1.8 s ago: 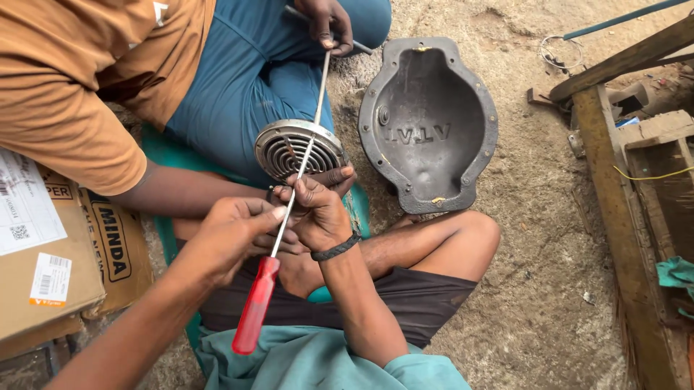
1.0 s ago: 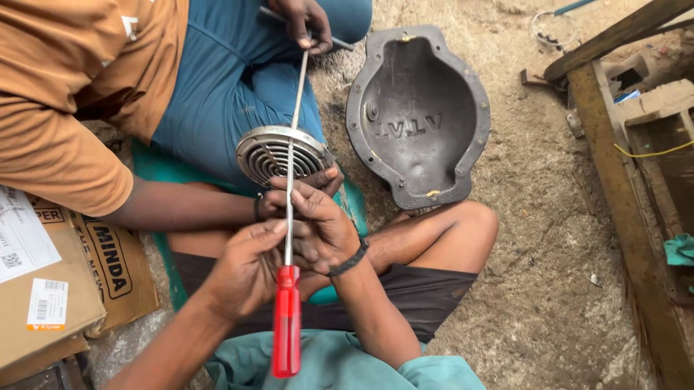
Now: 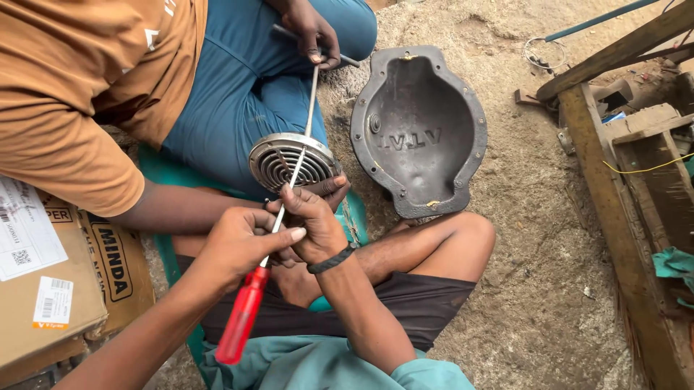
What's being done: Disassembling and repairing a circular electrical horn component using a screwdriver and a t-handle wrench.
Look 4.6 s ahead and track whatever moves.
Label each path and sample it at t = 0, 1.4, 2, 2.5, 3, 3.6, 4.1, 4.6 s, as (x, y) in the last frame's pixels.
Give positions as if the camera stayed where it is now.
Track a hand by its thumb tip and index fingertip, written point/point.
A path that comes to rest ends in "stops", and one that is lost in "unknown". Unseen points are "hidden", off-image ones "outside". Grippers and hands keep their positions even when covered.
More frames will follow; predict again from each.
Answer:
red-handled screwdriver: (261, 269) (275, 268) (273, 278) (254, 280) (245, 279) (254, 276) (263, 269) (269, 258)
grey metal TATA housing cover: (419, 132) (419, 132) (419, 132) (419, 132) (419, 132) (424, 112) (452, 102) (449, 106)
left hand: (296, 234)/(292, 243) (282, 220)/(300, 237) (270, 241)/(292, 236) (276, 243)/(275, 235) (265, 241)/(267, 236) (274, 238)/(272, 230) (281, 237)/(281, 233) (284, 231)/(283, 227)
right hand: (293, 190)/(284, 196) (297, 198)/(289, 197) (290, 206)/(269, 198) (277, 203)/(275, 201) (286, 243)/(277, 232) (394, 181)/(403, 179) (428, 174)/(428, 168) (419, 171)/(414, 164)

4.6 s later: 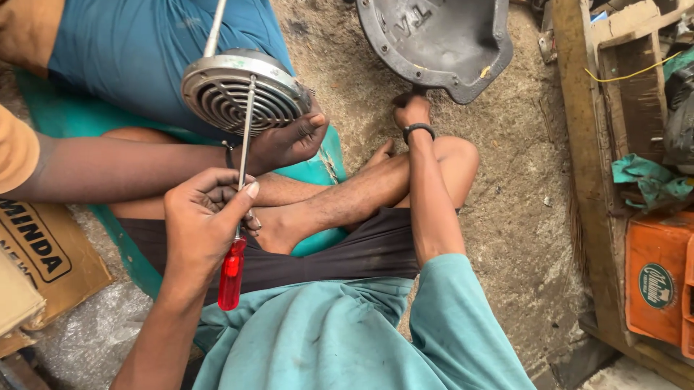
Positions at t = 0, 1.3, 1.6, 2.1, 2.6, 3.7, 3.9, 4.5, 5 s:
red-handled screwdriver: (239, 222) (237, 207) (239, 204) (259, 214) (242, 216) (228, 183) (226, 185) (217, 194) (216, 192)
grey metal TATA housing cover: (436, 24) outside outside outside outside (391, 64) (386, 66) (391, 62) (383, 60)
left hand: (254, 187)/(253, 183) (247, 194)/(244, 184) (247, 196)/(244, 186) (271, 194)/(275, 186) (255, 182)/(256, 161) (235, 179)/(233, 152) (231, 182)/(227, 153) (222, 192)/(218, 164) (224, 190)/(219, 162)
right hand: (400, 106)/(394, 98) (352, 35)/(350, 20) (350, 40)/(348, 33) outside (452, 31)/(455, 20) (394, 144)/(395, 144) (391, 144)/(393, 143) (404, 135)/(404, 131) (387, 138)/(410, 133)

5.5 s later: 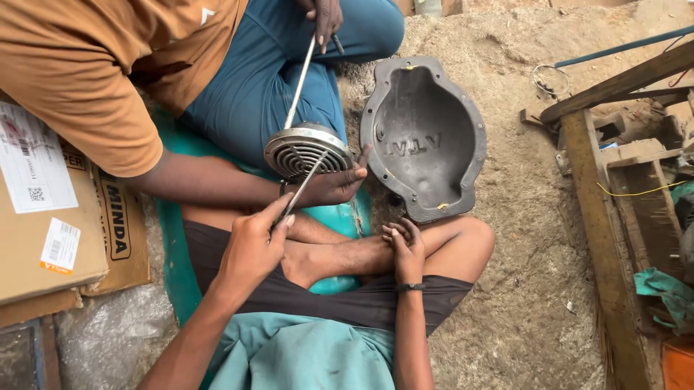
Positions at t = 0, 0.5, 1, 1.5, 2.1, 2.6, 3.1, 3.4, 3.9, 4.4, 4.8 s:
red-handled screwdriver: (279, 220) (296, 245) (309, 282) (318, 294) (306, 268) (327, 265) (343, 249) (340, 256) (358, 253) (351, 252) (346, 257)
round metal horn with grille: (308, 154) (308, 154) (308, 154) (308, 154) (308, 154) (326, 155) (348, 144) stops
left hand: (289, 217)/(291, 191) (308, 238)/(316, 199) (320, 280)/(324, 262) (328, 292)/(329, 279) (307, 238)/(310, 228) (309, 152)/(308, 124) (327, 141)/(332, 112) (329, 143)/(332, 112) (331, 143)/(325, 112) (333, 145)/(326, 106) (325, 154)/(320, 133)
right hand: (395, 231)/(401, 218) (386, 229)/(392, 217) (415, 230)/(409, 205) (367, 230)/(365, 215) (304, 324)/(299, 291) (321, 298)/(330, 256) (335, 276)/(348, 238) (333, 286)/(345, 245) (374, 280)/(358, 263) (362, 276)/(354, 238) (352, 275)/(346, 241)

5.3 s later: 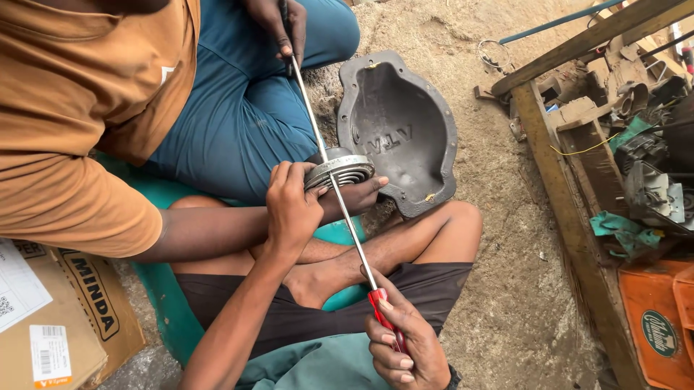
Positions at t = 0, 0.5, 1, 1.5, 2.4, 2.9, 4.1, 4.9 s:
red-handled screwdriver: (373, 286) (374, 287) (373, 288) (373, 286) (354, 284) (338, 285) (335, 268) (344, 261)
left hand: (316, 187)/(312, 170) (317, 189)/(313, 171) (313, 188)/(309, 173) (314, 190)/(309, 173) (316, 192)/(303, 174) (328, 222)/(327, 231) (321, 202)/(329, 211) (332, 202)/(358, 204)
right hand: (385, 303)/(368, 269) (384, 306)/(368, 273) (381, 305)/(364, 274) (377, 304)/(362, 271) (356, 328)/(352, 265) (335, 326)/(337, 282) (345, 353)/(345, 318) (352, 338)/(337, 322)

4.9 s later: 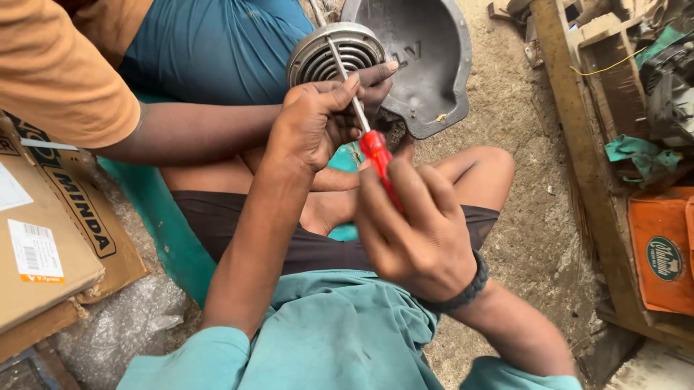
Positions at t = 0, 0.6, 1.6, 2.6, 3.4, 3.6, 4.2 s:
red-handled screwdriver: (369, 132) (383, 161) (374, 167) (348, 153) (489, 115) (470, 114) (439, 112)
left hand: (353, 74)/(382, 79) (359, 102)/(381, 110) (352, 121)/(367, 104) (350, 87)/(361, 102) (468, 44)/(455, 65) (460, 39)/(454, 54) (439, 54)/(436, 67)
right hand: (380, 207)/(367, 179) (403, 229)/(395, 199) (379, 137)/(344, 150) (378, 119)/(341, 129) (493, 88)/(465, 80) (471, 88)/(448, 84) (439, 81)/(427, 84)

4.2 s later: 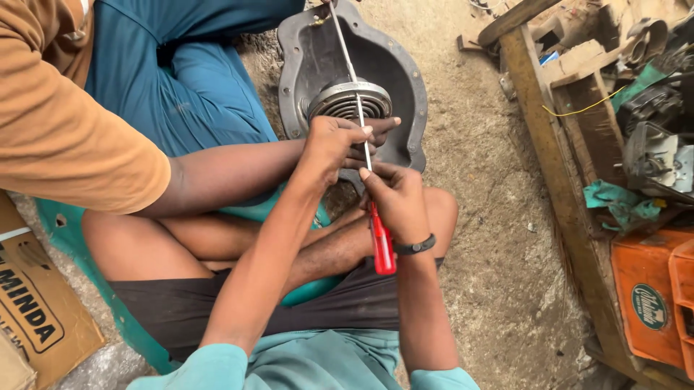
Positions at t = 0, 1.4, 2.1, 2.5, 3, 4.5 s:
red-handled screwdriver: (371, 193) (386, 182) (383, 185) (383, 189) (384, 186) (382, 196)
left hand: (369, 126)/(368, 139) (368, 136)/(375, 145) (380, 149)/(376, 158) (375, 145)/(390, 143) (370, 146)/(376, 143) (362, 146)/(370, 153)
right hand: (364, 166)/(355, 163) (390, 222)/(400, 192) (398, 232)/(404, 198) (387, 230)/(397, 206) (397, 230)/(398, 214) (393, 245)/(400, 218)

